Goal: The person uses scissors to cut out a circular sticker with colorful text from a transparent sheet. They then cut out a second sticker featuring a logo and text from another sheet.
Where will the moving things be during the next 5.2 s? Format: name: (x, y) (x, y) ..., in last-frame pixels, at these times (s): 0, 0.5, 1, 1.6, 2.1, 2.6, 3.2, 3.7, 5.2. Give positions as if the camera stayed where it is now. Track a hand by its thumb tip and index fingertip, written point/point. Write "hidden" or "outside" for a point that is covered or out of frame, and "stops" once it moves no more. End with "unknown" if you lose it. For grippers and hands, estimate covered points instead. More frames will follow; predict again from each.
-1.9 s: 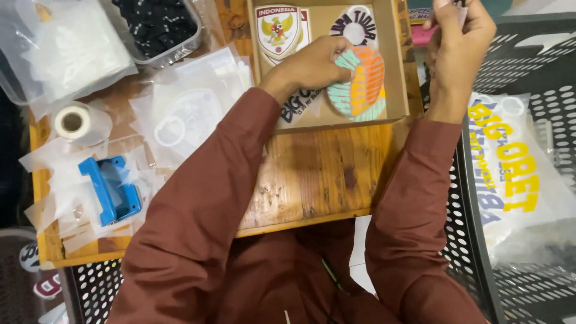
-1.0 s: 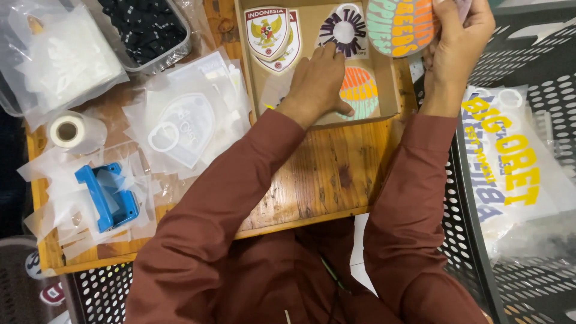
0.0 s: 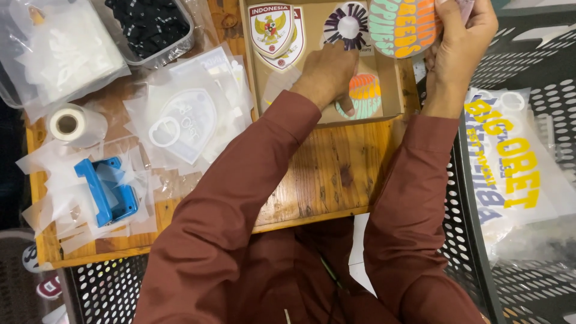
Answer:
round orange, yellow and mint text sticker: (403, 22) (406, 22) (390, 50) (365, 85) (339, 103) stops
round orange, yellow and mint text sticker: (359, 95) (348, 57) (319, 38) (281, 36) (220, 43) (201, 59) (147, 70) (137, 77) (160, 83)
small pink-handled scissors: (465, 8) (468, 7) (442, 11) (391, 46) (356, 50) (321, 30) (296, 40) (297, 50) (294, 52)
left hand: (350, 119)/(348, 75) (334, 67)/(345, 34) (314, 36)/(316, 26) (280, 37)/(279, 8) (252, 55)/(241, 25) (260, 66)/(255, 33) (246, 47)/(249, 60) (252, 56)/(255, 58) (259, 60)/(263, 54)
right hand: outside/(453, 9) outside/(454, 10) (417, 21)/(420, 13) (365, 58)/(367, 49) (358, 69)/(360, 55) (292, 36)/(293, 25) (296, 31)/(280, 30) (299, 41)/(307, 73) (297, 45)/(287, 59)

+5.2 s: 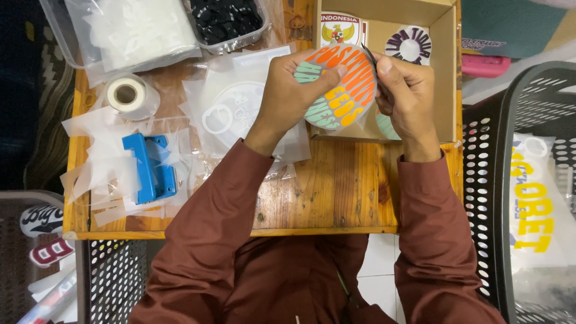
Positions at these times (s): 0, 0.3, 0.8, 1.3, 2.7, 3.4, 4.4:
left hand: (343, 70)/(345, 64) (343, 71)/(345, 64) (343, 71)/(345, 67) (342, 69)/(345, 60) (344, 74)/(346, 72) (346, 80)/(343, 83) (346, 79)/(344, 82)
right hand: (383, 62)/(362, 73) (382, 63)/(360, 70) (382, 65)/(361, 57) (383, 65)/(361, 59) (381, 67)/(361, 64) stops

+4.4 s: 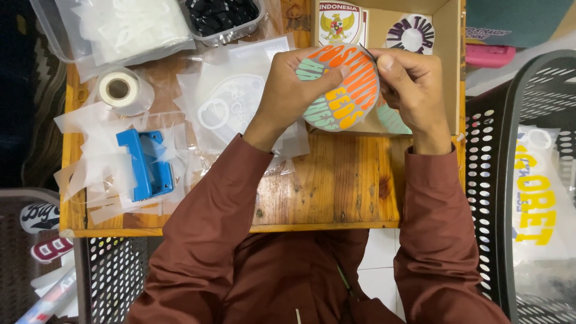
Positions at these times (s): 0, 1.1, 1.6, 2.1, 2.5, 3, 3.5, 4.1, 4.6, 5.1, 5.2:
round orange, yellow and mint text sticker: (337, 88) (337, 90) (338, 93) (338, 94) (339, 94) (339, 96) (340, 97) (340, 98) (342, 104) stops
small pink-handled scissors: (373, 59) (373, 61) (372, 63) (374, 62) (373, 65) (372, 66) (371, 68) (386, 52) (372, 67) (369, 73) (368, 74)
left hand: (345, 70)/(344, 73) (347, 74)/(346, 75) (347, 77)/(347, 80) (347, 78)/(349, 78) (347, 80)/(348, 81) (348, 83)/(351, 80) (350, 85)/(354, 79) (349, 84)/(353, 80) (352, 87)/(358, 89) (355, 91)/(354, 98) (354, 93)/(355, 99)
right hand: (382, 61)/(364, 55) (383, 62)/(368, 58) (381, 64)/(366, 59) (387, 64)/(371, 57) (382, 65)/(364, 61) (381, 65)/(362, 59) (380, 67)/(363, 64) (394, 52)/(372, 50) (380, 65)/(366, 65) (377, 69)/(366, 74) (376, 70)/(365, 76)

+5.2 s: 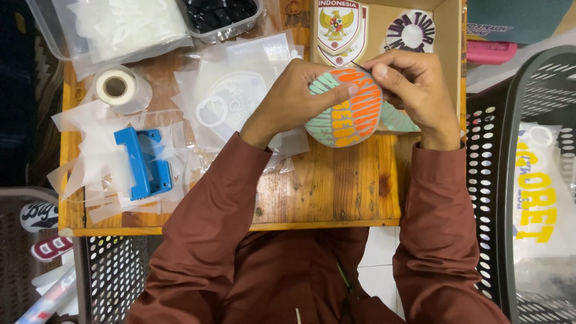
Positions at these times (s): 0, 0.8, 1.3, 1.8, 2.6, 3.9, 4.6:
round orange, yellow and mint text sticker: (343, 104) (341, 104) (340, 104) (340, 104) (340, 105) (414, 64) (403, 102)
small pink-handled scissors: (367, 71) (366, 71) (367, 71) (367, 72) (366, 73) (480, 45) (428, 82)
left hand: (353, 90)/(354, 96) (352, 88)/(355, 91) (351, 89)/(356, 89) (351, 88)/(358, 85) (350, 90)/(356, 87) (344, 65)/(352, 39) (339, 55)/(345, 47)
right hand: (375, 67)/(365, 72) (375, 68)/(366, 74) (376, 69)/(367, 72) (376, 70)/(366, 73) (374, 72)/(365, 75) (447, 49)/(456, 53) (435, 99)/(439, 102)

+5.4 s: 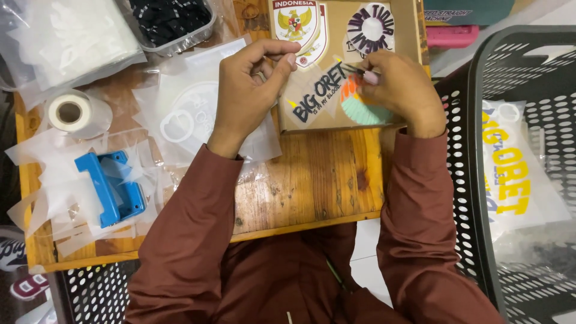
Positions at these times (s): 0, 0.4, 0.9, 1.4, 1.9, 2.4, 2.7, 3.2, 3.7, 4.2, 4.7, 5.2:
small pink-handled scissors: (363, 74) (364, 75) (366, 76) (368, 78) (372, 68) (374, 69) (383, 55) (376, 51) (364, 49) (361, 48) (362, 48) (378, 38)
translucent sheet with white Big Oret logo: (188, 120) (188, 120) (188, 120) (188, 120) (188, 120) (188, 120) (188, 120) (188, 120) (188, 120) (188, 120) (190, 134) (196, 132)
left hand: (291, 58)/(298, 50) (291, 58)/(298, 51) (292, 59)/(297, 52) (315, 97)/(315, 93) (313, 98)/(313, 94) (312, 89)/(312, 86) (305, 77)/(306, 71) (302, 69)/(303, 65) (169, 66)/(175, 31) (212, 165)/(181, 100) (183, 161)/(190, 158) (193, 162)/(195, 138)
right hand: (361, 88)/(365, 78) (361, 93)/(365, 77) (360, 102)/(365, 77) (369, 101)/(366, 80) (378, 75)/(376, 71) (382, 75)/(377, 76) (389, 65)/(382, 57) (370, 56)/(375, 56) (354, 52)/(361, 52) (351, 51)/(357, 53) (352, 52)/(355, 52) (365, 39)/(371, 37)

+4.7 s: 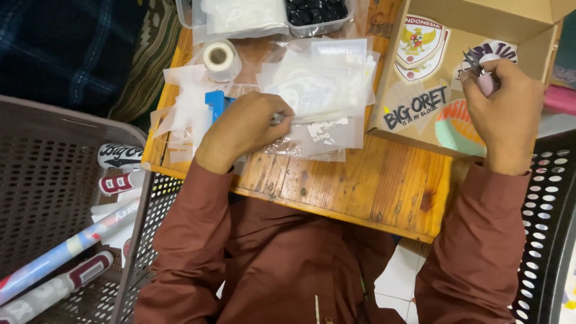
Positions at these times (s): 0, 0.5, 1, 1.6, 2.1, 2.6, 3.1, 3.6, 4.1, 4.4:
small pink-handled scissors: (481, 76) (502, 70) (565, 71) (508, 73) (506, 65) (516, 50) (565, 67) (482, 113) (502, 123) (573, 83)
round sticker with dark ring lettering: (490, 59) (490, 59) (490, 59) (490, 59) (489, 63) (499, 54) (535, 63) (473, 113) (476, 121) (492, 115)
translucent sheet with white Big Oret logo: (301, 101) (311, 99) (321, 99) (316, 41) (364, 14) (350, 31) (348, 30) (346, 55) (345, 73) (345, 83)
left hand: (285, 121)/(289, 122) (295, 124)/(305, 105) (296, 111)/(294, 110) (287, 56)/(282, 63) outside/(319, 3) (322, 17)/(319, 19) (322, 15)/(316, 17) (316, 27)/(310, 26) (330, 37)/(338, 18) (336, 48)/(340, 28)
right hand: (468, 76)/(472, 78) (487, 68)/(494, 67) (552, 57)/(556, 63) (479, 83)/(503, 81) (488, 80)/(508, 71) (487, 82)/(527, 59) (542, 74)/(570, 68) (465, 139)/(473, 128) (477, 132)/(501, 142) (540, 80)/(563, 86)

